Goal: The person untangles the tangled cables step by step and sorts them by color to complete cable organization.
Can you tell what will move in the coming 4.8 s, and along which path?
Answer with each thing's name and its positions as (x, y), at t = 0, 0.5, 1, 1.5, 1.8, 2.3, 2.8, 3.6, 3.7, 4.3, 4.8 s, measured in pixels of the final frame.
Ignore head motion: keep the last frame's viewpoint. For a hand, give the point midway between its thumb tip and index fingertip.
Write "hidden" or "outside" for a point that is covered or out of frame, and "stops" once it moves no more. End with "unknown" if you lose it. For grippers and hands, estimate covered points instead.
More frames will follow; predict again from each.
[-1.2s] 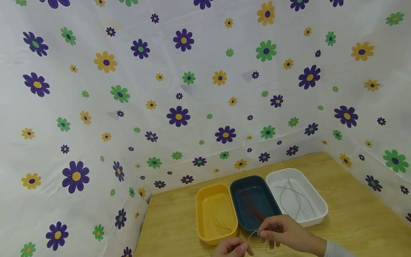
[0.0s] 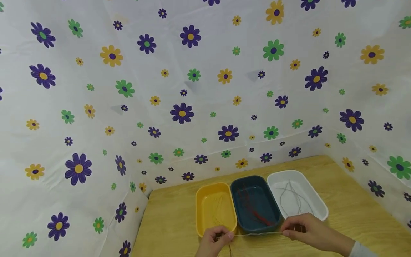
bundle of tangled colored cables: (230, 244) (233, 243) (229, 243) (226, 242) (225, 241) (225, 245) (225, 246) (243, 249) (243, 249) (242, 249) (239, 247)
thin white cable: (260, 233) (264, 234) (273, 223) (289, 193) (289, 191) (293, 192) stops
thin red cable: hidden hidden hidden hidden hidden hidden hidden (245, 249) (245, 249) (250, 240) (252, 223)
left hand: (225, 228) (228, 226) (224, 224) (221, 228) (220, 229) (220, 229) (220, 229) (236, 233) (236, 234) (233, 235) (231, 235)
right hand: (272, 226) (275, 228) (276, 218) (291, 192) (293, 190) (297, 197) (284, 202) (236, 240) (237, 240) (242, 232) (249, 222)

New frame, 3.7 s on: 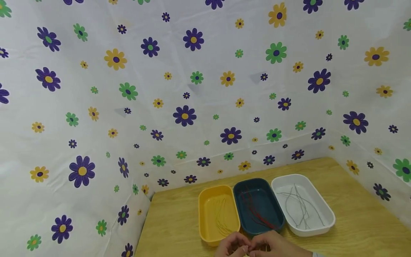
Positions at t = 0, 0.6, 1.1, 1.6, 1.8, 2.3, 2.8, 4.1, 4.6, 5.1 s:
bundle of tangled colored cables: (247, 253) (245, 252) (243, 251) (239, 249) (237, 247) (230, 246) (228, 245) (228, 242) (224, 237) (224, 241)
thin red cable: (249, 253) (254, 244) (256, 226) (265, 230) (266, 230) (260, 232) (261, 232) (259, 232) (262, 209) (262, 216)
left hand: (240, 237) (237, 239) (234, 238) (230, 235) (229, 234) (223, 230) (220, 229) (221, 227) (218, 221) (220, 227)
right hand: (241, 243) (246, 235) (253, 225) (262, 225) (264, 226) (271, 227) (277, 226) (272, 226) (261, 208) (258, 209)

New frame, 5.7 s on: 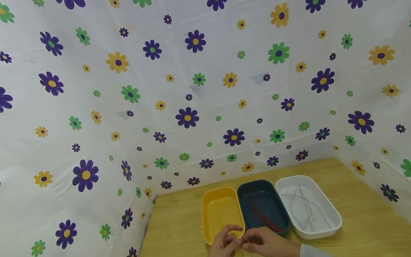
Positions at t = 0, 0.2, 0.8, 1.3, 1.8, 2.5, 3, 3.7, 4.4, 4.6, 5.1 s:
bundle of tangled colored cables: (240, 245) (240, 247) (243, 248) (237, 248) (236, 248) (233, 248) (231, 247) (232, 248) (228, 252) stops
thin white cable: hidden (242, 245) (245, 243) (247, 232) (252, 223) (262, 231) (258, 239) (259, 237) (304, 202) (307, 210) (306, 214)
left hand: (232, 227) (235, 230) (236, 231) (231, 234) (230, 235) (225, 232) (224, 234) (224, 233) (220, 238) (219, 236) (219, 234)
right hand: (233, 235) (234, 239) (239, 235) (243, 227) (251, 222) (266, 225) (270, 229) (271, 228) (302, 204) (305, 210) (297, 216)

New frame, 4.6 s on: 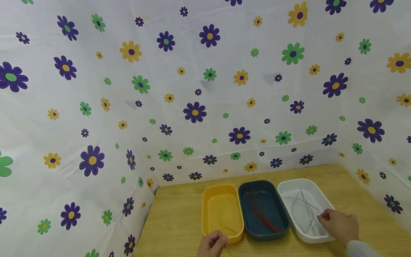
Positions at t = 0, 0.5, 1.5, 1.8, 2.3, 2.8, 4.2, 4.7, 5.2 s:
bundle of tangled colored cables: (227, 247) (225, 245) (225, 244) (227, 244) (236, 247) hidden (239, 249) stops
thin white cable: hidden hidden hidden hidden hidden hidden (249, 237) (256, 231) (261, 222)
left hand: (219, 232) (219, 230) (220, 229) (222, 229) (231, 233) (237, 245) (231, 239) stops
right hand: (306, 213) (297, 218) (285, 212) (268, 224) (244, 237) (238, 245) (248, 229) (257, 222) (263, 215)

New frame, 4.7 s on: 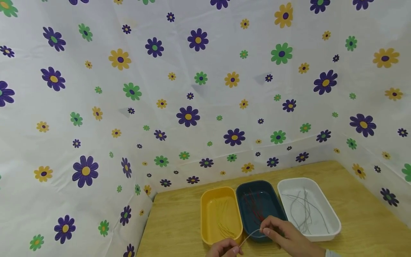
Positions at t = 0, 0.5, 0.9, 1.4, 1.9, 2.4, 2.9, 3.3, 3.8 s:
bundle of tangled colored cables: (239, 253) (237, 252) (231, 249) (228, 248) (229, 250) (231, 250) (231, 246) (234, 246) (236, 251)
thin white cable: (253, 233) (258, 224) (257, 233) (255, 240) (257, 246) (260, 243) (260, 233) (276, 195) (304, 206)
left hand: (232, 241) (230, 241) (225, 237) (221, 235) (224, 239) (225, 239) (225, 234) (228, 233) (229, 237)
right hand: (253, 224) (259, 216) (263, 225) (268, 232) (272, 239) (276, 236) (273, 227) (279, 206) (300, 200)

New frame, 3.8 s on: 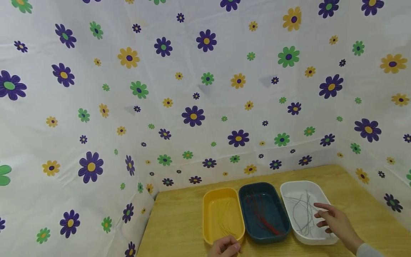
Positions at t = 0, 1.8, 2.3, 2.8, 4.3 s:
bundle of tangled colored cables: (239, 251) hidden hidden (249, 250) (244, 251)
thin white cable: hidden hidden hidden (251, 249) (250, 236)
left hand: (232, 238) (236, 250) unknown
right hand: (304, 203) (238, 249) (243, 251) (246, 240) (248, 230)

